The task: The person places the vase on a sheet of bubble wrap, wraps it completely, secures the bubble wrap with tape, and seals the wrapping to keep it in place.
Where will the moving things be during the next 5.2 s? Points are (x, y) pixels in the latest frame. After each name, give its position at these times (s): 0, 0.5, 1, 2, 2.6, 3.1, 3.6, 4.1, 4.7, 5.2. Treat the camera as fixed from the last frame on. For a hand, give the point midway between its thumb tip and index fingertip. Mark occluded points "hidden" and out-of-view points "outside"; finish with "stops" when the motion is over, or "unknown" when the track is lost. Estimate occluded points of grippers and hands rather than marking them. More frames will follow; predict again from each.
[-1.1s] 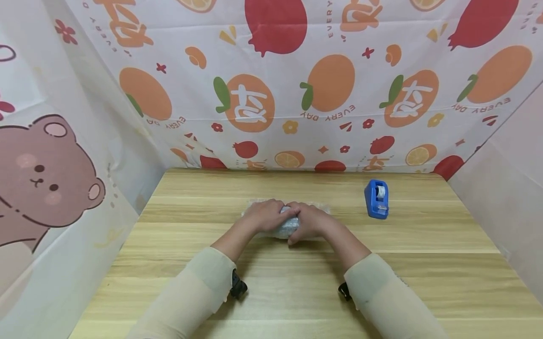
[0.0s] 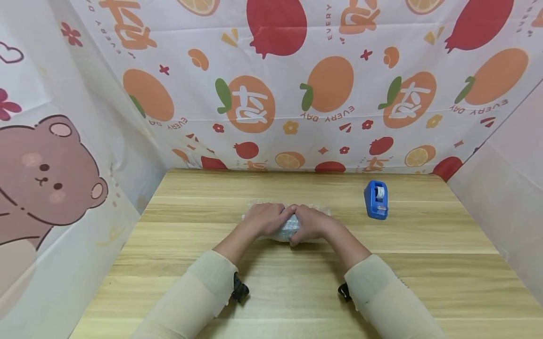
left hand: (275, 215) (276, 213) (276, 215) (280, 225) (274, 238) (273, 237) (274, 232) (275, 222) stops

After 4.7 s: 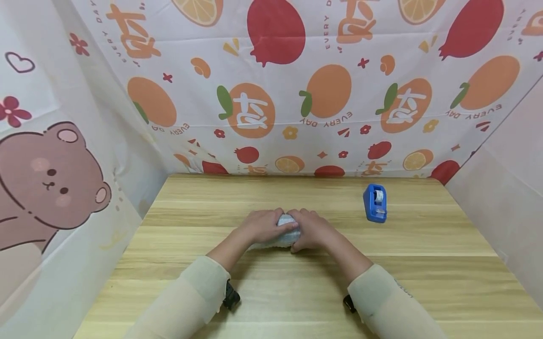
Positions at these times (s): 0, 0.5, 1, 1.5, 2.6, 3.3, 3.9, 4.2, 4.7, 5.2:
left hand: (275, 223) (276, 223) (277, 218) (278, 215) (276, 238) (275, 234) (274, 231) (274, 231) (276, 230) (280, 223)

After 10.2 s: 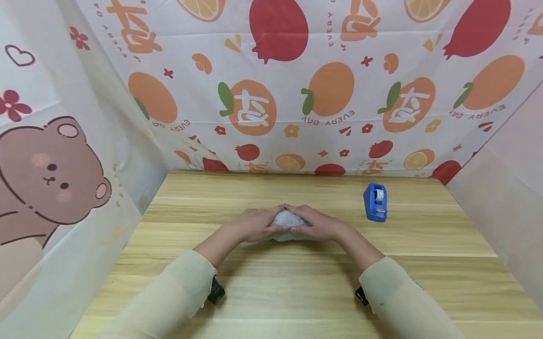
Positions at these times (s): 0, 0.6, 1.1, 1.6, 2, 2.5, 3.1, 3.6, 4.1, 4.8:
bubble-wrapped vase: (288, 225) (288, 227) (286, 227) (285, 226) (279, 226) (276, 226) (273, 227) (270, 232) (273, 233) (276, 235)
left hand: (273, 217) (270, 216) (269, 224) (262, 227) (256, 219) (247, 223) (236, 233) (259, 209) (271, 221) (274, 215)
right hand: (273, 218) (276, 217) (280, 227) (280, 232) (273, 225) (271, 224) (271, 223) (270, 220) (272, 218) (340, 221)

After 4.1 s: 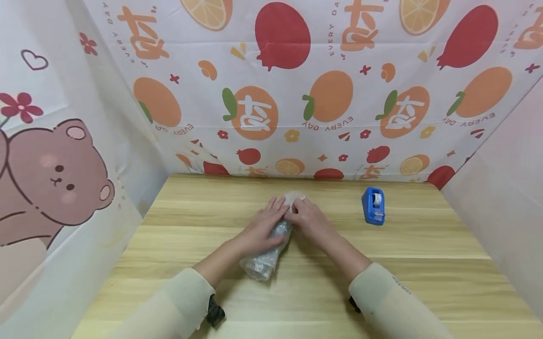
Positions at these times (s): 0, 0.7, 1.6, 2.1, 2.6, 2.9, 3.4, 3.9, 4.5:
piece of clear tape: hidden hidden hidden (380, 211) (370, 212) (316, 221) (289, 219) stops
right hand: (273, 221) (339, 224) (364, 214) (363, 213) (352, 214) (303, 221) (278, 219) (278, 221) (281, 223)

